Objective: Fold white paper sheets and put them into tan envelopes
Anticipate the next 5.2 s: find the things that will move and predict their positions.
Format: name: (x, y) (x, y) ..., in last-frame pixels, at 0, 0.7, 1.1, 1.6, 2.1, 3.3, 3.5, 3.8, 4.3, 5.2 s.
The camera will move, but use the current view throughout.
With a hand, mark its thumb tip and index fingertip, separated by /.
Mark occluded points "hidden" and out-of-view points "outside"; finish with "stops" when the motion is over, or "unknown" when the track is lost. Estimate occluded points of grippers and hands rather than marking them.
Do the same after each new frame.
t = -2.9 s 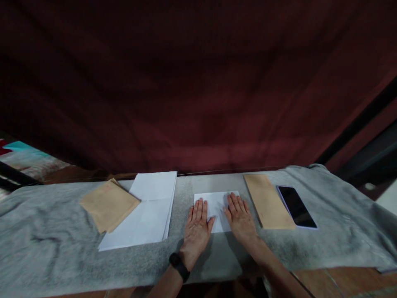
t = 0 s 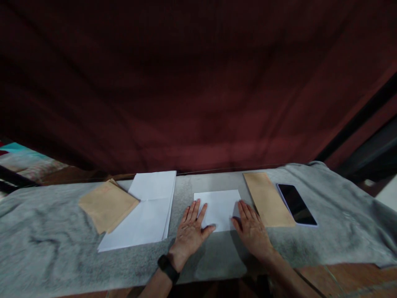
folded white paper sheet: (218, 210) (219, 210) (225, 194) (219, 211) (219, 217) (220, 208) stops
right hand: (235, 220)/(239, 202) (240, 210)/(241, 205) (249, 198)/(247, 197) (233, 233)/(224, 232) (245, 247)/(227, 226) (236, 214)/(235, 209) (236, 213)/(236, 205) (236, 211)/(236, 202) (233, 211)/(232, 201) (225, 218)/(226, 202)

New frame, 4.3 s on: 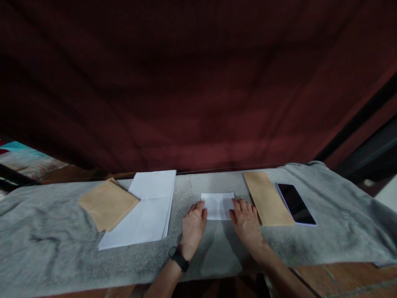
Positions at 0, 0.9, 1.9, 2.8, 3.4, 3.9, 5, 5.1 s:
left hand: (203, 210)/(204, 204) (204, 213)/(208, 203) (214, 217)/(211, 201) (214, 217)/(212, 201) (215, 217)/(211, 202) (211, 217)/(211, 202) (204, 208)/(201, 195) (205, 208)/(201, 195)
right hand: (233, 211)/(231, 201) (224, 217)/(226, 201) (233, 215)/(231, 201) (225, 213)/(225, 199) (233, 207)/(232, 195) (238, 208)/(236, 194) (224, 223)/(222, 208) (223, 223)/(222, 209)

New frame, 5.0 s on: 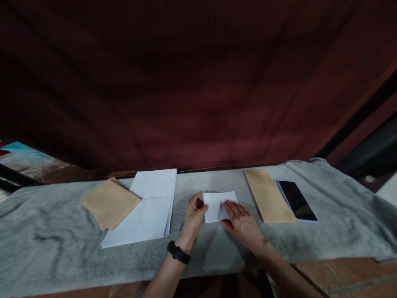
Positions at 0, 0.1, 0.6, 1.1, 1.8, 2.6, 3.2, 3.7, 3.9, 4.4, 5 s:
folded white paper sheet: (220, 206) (220, 206) (221, 205) (227, 202) (222, 210) (222, 210) (220, 210) stops
left hand: (206, 206)/(202, 193) (206, 206)/(203, 193) (212, 201)/(210, 195) (217, 208)/(208, 192) (203, 210)/(209, 194) (222, 223)/(216, 204) (219, 220)/(214, 203) (214, 220)/(208, 203) (215, 222)/(208, 203) (209, 223)/(208, 205) (202, 226)/(207, 205)
right hand: (225, 221)/(223, 206) (225, 221)/(223, 207) (228, 218)/(223, 205) (236, 202)/(232, 200) (238, 218)/(235, 210) (243, 218)/(238, 211) (224, 218)/(221, 203) (227, 217)/(229, 201) (227, 217)/(229, 201) (232, 221)/(230, 203) (240, 221)/(231, 204)

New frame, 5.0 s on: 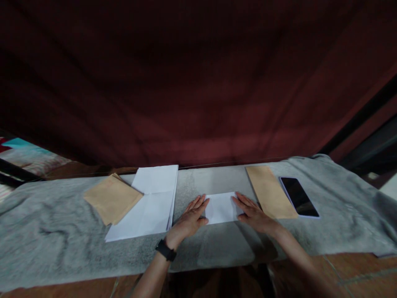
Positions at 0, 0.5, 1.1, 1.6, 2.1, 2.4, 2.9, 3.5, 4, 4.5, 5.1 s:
left hand: (204, 221)/(209, 201) (216, 212)/(217, 199) (227, 220)/(225, 202) (221, 218)/(222, 201) (215, 213)/(213, 195) (213, 211)/(211, 195) (215, 211)/(210, 195) (219, 216)/(211, 198) (219, 218)/(213, 198) (216, 225)/(220, 212) (208, 197)/(208, 194)
right hand: (241, 217)/(232, 199) (240, 217)/(232, 200) (240, 214)/(232, 199) (224, 217)/(221, 200) (229, 213)/(229, 196) (232, 212)/(232, 196) (232, 212)/(231, 195) (233, 212)/(232, 196) (234, 212)/(232, 197) (234, 211)/(232, 197) (239, 205)/(234, 206)

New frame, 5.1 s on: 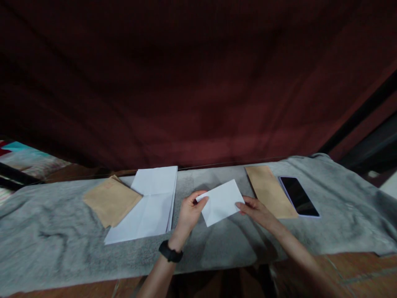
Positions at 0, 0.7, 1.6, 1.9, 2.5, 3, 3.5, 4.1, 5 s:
folded white paper sheet: (220, 202) (223, 209) stops
left hand: (207, 198)/(208, 195) (208, 202)/(214, 196) (218, 213)/(213, 197) (214, 215)/(207, 199) (223, 222)/(221, 205) (227, 226)/(223, 207) (229, 227)/(223, 207) (218, 216)/(210, 201) (213, 215)/(209, 200)
right hand: (238, 205)/(234, 206) (239, 214)/(237, 198) (229, 215)/(227, 199) (229, 214)/(228, 198) (230, 214)/(228, 199) (223, 222)/(220, 204) (231, 220)/(225, 205) (231, 218)/(231, 200) (219, 216)/(219, 200)

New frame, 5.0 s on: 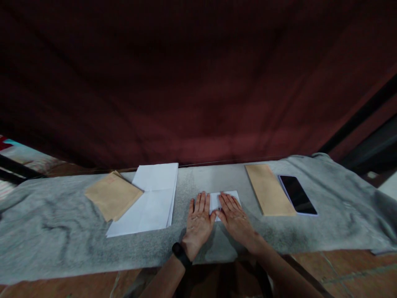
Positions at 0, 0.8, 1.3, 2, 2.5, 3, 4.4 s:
left hand: (213, 211)/(209, 196) (211, 209)/(205, 196) (221, 211)/(218, 196) (219, 211)/(217, 195) (215, 211)/(215, 195) (208, 204)/(208, 193) (210, 203)/(213, 194)
right hand: (218, 213)/(219, 197) (231, 209)/(235, 192) (231, 208)/(234, 193) (230, 207)/(231, 193) (226, 211)/(225, 196) (232, 208)/(232, 194) (241, 198)/(239, 193)

